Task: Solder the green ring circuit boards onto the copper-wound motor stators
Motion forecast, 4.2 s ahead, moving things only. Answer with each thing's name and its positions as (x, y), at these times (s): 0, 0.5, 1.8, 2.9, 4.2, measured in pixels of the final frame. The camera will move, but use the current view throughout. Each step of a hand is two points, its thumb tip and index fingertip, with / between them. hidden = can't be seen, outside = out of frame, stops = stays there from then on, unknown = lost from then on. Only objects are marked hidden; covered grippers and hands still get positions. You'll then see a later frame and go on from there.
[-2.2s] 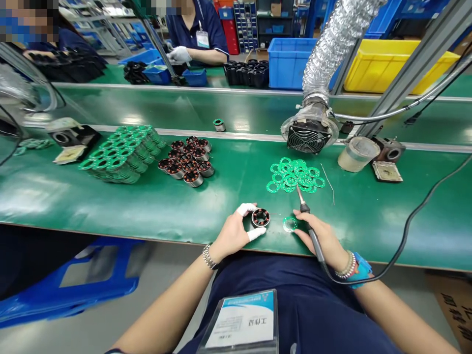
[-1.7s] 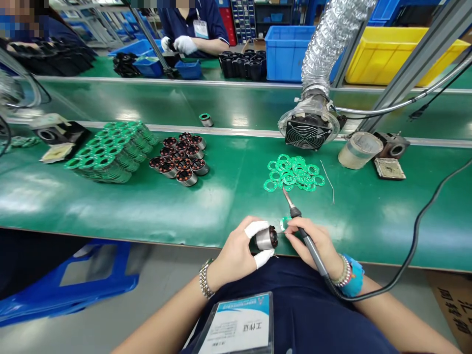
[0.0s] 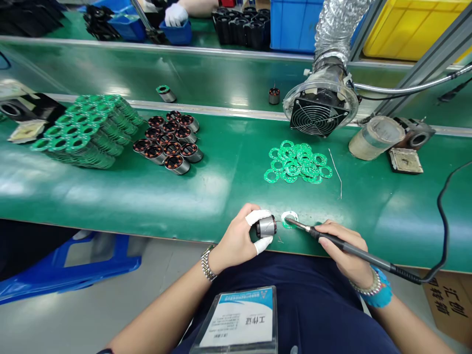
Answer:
soldering iron: (338, 242) (343, 245) (311, 219) (303, 226) (308, 216)
copper-wound motor stator: (265, 227) (266, 227) (276, 223) stops
green ring circuit board: (290, 219) (290, 219) (292, 212) (280, 223) (272, 222)
left hand: (267, 236)/(273, 216) (267, 236)/(273, 216) (282, 234)/(278, 212) (279, 234)/(274, 215) (269, 231)/(270, 213)
right hand: (321, 238)/(314, 233) (323, 239)/(319, 228) (290, 224)/(290, 202) (280, 236)/(279, 214) (291, 212)/(287, 201)

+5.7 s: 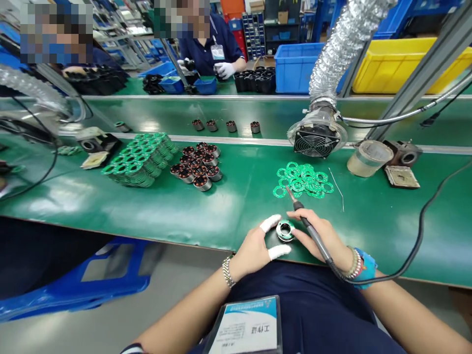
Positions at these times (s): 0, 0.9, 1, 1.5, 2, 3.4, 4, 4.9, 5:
soldering iron: (310, 229) (305, 231) (304, 231) (301, 232) (310, 232) (304, 231) (308, 239) (307, 239) (319, 240)
left hand: (285, 248)/(280, 217) (269, 234)/(277, 232) (271, 233)/(278, 233) (285, 238)/(277, 235) (281, 233)/(278, 233) (279, 232)/(275, 232) (281, 243)/(279, 243) (282, 236)/(278, 238) (281, 237)/(277, 238)
right hand: (294, 232)/(289, 217) (289, 240)/(283, 222) (288, 240)/(283, 222) (288, 232)/(282, 226) (292, 231)/(287, 226) (291, 237)/(281, 225) (290, 245)/(289, 226) (291, 234)/(285, 225) (299, 235)/(292, 228)

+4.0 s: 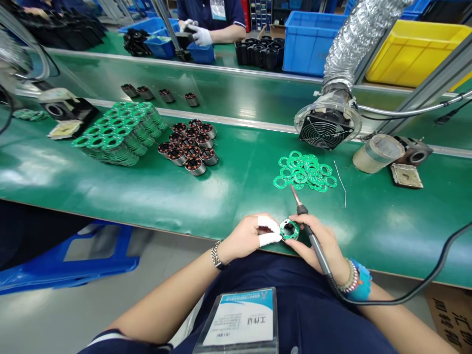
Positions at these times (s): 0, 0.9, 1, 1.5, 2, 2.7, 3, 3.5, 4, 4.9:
soldering iron: (311, 236) (313, 236) (326, 240) (340, 255) (340, 256) (312, 237) (308, 244) (306, 238) (325, 247) (338, 264)
right hand: (291, 240)/(292, 221) (294, 230)/(290, 221) (304, 232)/(298, 225) (319, 249)/(306, 243) (318, 249)/(305, 244) (292, 242)/(288, 225) (288, 243)/(289, 225) (292, 227)/(283, 223) (305, 238)/(298, 231) (316, 256)/(302, 249)

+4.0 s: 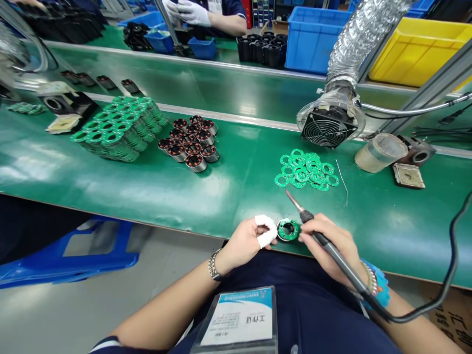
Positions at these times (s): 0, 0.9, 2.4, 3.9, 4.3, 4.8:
soldering iron: (327, 246) (340, 263) (308, 236) (308, 234) (310, 240) (307, 239)
left hand: (281, 234)/(277, 235) (278, 233)/(276, 234) (280, 236)/(273, 235) (275, 242)/(272, 236) (278, 232)/(276, 241) (287, 236)/(276, 241)
right hand: (306, 236)/(299, 230) (317, 254)/(303, 247) (289, 241)/(286, 221) stops

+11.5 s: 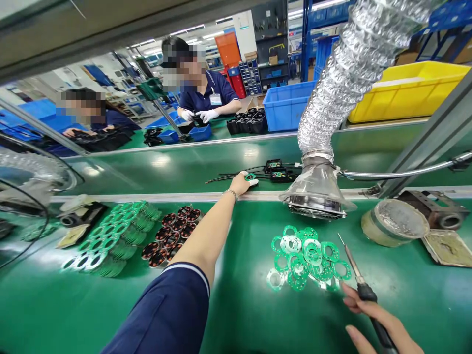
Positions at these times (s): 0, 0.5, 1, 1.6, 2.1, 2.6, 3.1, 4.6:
soldering iron: hidden (385, 330) (362, 298) outside outside outside outside outside
copper-wound motor stator: (251, 180) (185, 239) stops
green ring circuit board: (251, 177) (183, 235) stops
copper-wound motor stator: (193, 254) (193, 254) (217, 275) (252, 351) outside outside outside outside
green ring circuit board: hidden hidden (344, 276) outside outside outside outside outside
left hand: (261, 183)/(252, 178) (199, 232)/(193, 222) (210, 289)/(218, 278) outside/(230, 340) outside outside outside outside

